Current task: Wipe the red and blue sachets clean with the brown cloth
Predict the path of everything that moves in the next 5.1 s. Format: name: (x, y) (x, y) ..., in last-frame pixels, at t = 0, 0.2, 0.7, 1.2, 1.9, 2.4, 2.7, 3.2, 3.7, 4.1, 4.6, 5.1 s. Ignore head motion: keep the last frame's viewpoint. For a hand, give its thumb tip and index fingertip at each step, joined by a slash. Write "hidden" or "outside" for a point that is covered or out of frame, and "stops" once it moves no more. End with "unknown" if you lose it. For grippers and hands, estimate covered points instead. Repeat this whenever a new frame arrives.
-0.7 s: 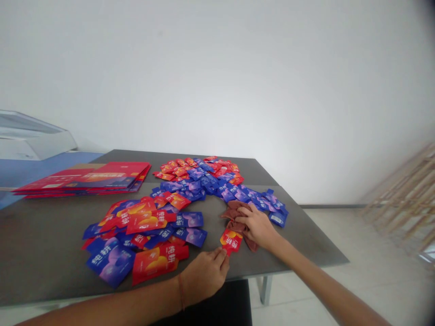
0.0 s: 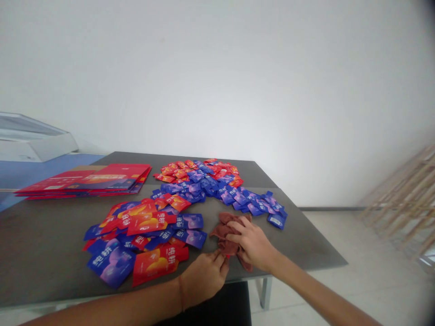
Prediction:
brown cloth: (231, 235) (232, 232) (237, 220) (261, 208) (266, 232) stops
red sachet: (227, 246) (226, 247) (231, 240) (232, 237) (233, 237) (236, 234) (237, 233) (233, 224) (212, 208) (227, 188) (246, 183) (246, 186)
left hand: (222, 272)/(228, 261) (223, 273)/(229, 261) (222, 273)/(228, 263) (222, 273)/(228, 263) (230, 238)/(224, 231) (239, 249)/(227, 239) (237, 247)/(228, 241) (229, 240)/(223, 235) (208, 219)/(200, 217) (225, 197)/(221, 191) (246, 188)/(244, 183) unknown
right hand: (237, 248)/(222, 239) (235, 244)/(225, 237) (238, 227)/(232, 224) (268, 215)/(262, 203) (269, 237)/(266, 227) (269, 237)/(266, 227) (269, 237)/(267, 226) (269, 237)/(268, 227) (269, 237)/(267, 227) (270, 238)/(268, 227) (270, 242)/(269, 228) (269, 243)/(268, 228)

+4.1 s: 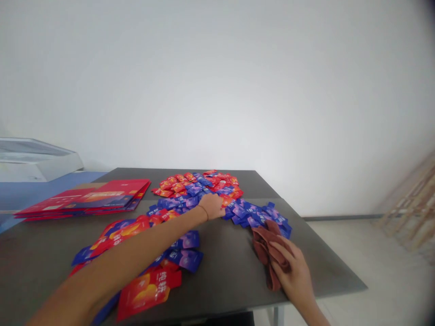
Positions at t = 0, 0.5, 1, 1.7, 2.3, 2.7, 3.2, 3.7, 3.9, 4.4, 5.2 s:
brown cloth: (271, 252) (272, 253) (271, 251) (272, 252) (271, 252) (270, 251) (271, 250) (269, 248) (268, 248) (238, 248) (239, 239)
red sachet: (226, 201) (247, 194) stops
red sachet: hidden hidden hidden hidden (230, 211) (226, 242) (230, 246) (228, 250) (229, 251) (226, 259) (227, 255)
left hand: (224, 210)/(220, 204) (247, 200)/(244, 194) unknown
right hand: (274, 257)/(271, 244) (274, 262)/(272, 245) (273, 263)/(271, 246) (275, 261)/(271, 246) (274, 257)/(270, 243) (274, 257)/(270, 243) (274, 257)/(270, 244) (264, 258)/(268, 244) (271, 257)/(267, 242) (245, 256)/(234, 243) (248, 243)/(236, 232)

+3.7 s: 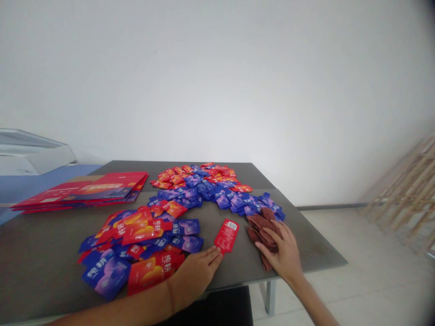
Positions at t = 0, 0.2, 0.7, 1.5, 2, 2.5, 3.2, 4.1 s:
brown cloth: (264, 234) (263, 234) (236, 234) (237, 227) (246, 219) (225, 238) (251, 213) (272, 220)
left hand: (210, 270)/(223, 258) (215, 275)/(226, 261) (217, 273)/(228, 263) (218, 275)/(227, 263) (216, 276)/(228, 264) (216, 276)/(227, 264) (221, 254)/(223, 252) (227, 248)/(235, 242)
right hand: (259, 242)/(263, 230) (265, 242)/(262, 229) (242, 240)/(232, 229) (245, 229)/(234, 220) (251, 225)/(245, 213) (228, 247)/(218, 239) (256, 215)/(251, 205) (276, 221)/(275, 212)

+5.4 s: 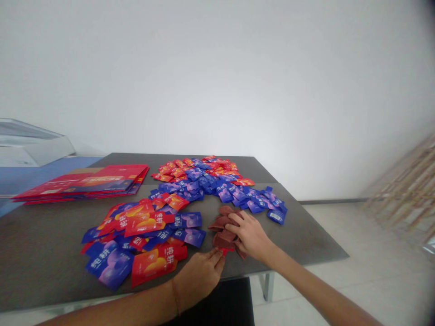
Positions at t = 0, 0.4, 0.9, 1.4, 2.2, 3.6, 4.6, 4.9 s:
brown cloth: (228, 228) (238, 216) (229, 230) (249, 209) (273, 228) stops
red sachet: hidden (229, 237) (230, 236) (231, 235) (231, 235) (237, 231) stops
left hand: (216, 268)/(225, 259) (217, 268)/(225, 260) (217, 268)/(225, 259) (218, 269)/(225, 260) (218, 266)/(224, 262) (237, 244)/(227, 230) (235, 244)/(232, 226) (236, 242)/(240, 230)
right hand: (235, 239)/(225, 231) (244, 219)/(234, 211) (234, 243)/(224, 234) (254, 210)/(249, 202) (275, 229)/(274, 222) stops

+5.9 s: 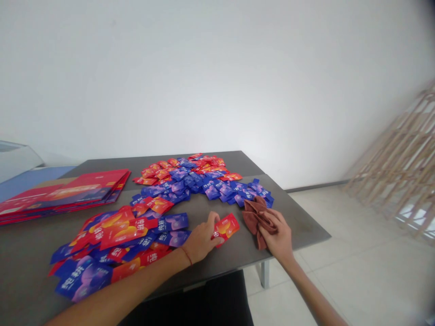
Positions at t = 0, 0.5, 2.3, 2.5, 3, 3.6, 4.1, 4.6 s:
red sachet: (226, 227) (227, 186) stops
red sachet: hidden hidden hidden (167, 163) (212, 224) (216, 238) stops
left hand: (221, 238)/(219, 223) (224, 188)/(221, 182) (165, 169)/(162, 164) (171, 172)/(170, 173) (201, 215)/(200, 220) (215, 216)/(214, 213) (226, 290)/(232, 276) (210, 274)/(215, 264)

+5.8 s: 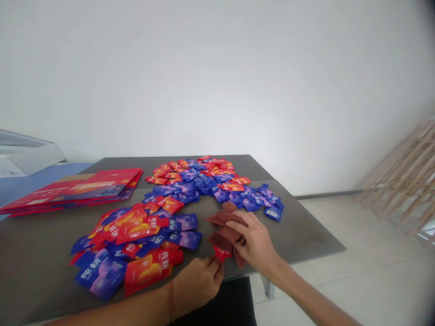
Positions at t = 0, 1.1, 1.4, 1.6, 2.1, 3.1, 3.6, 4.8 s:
brown cloth: (228, 231) (263, 220) (263, 222) (262, 222) (262, 221) (262, 221) (262, 221) (258, 214)
red sachet: (221, 249) (226, 240) (225, 239) (226, 238) (224, 238) (228, 241) stops
left hand: (215, 279)/(222, 268) (215, 277)/(221, 268) (223, 271)/(228, 264) (226, 273)/(223, 269) (222, 258)/(220, 261) outside (220, 294)/(227, 285) (217, 283)/(226, 272)
right hand: (236, 237)/(224, 226) (268, 219)/(270, 213) (268, 220)/(269, 212) (267, 220)/(269, 213) (267, 220)/(268, 213) (267, 221)/(268, 214) (267, 221)/(268, 214) (262, 215)/(260, 206)

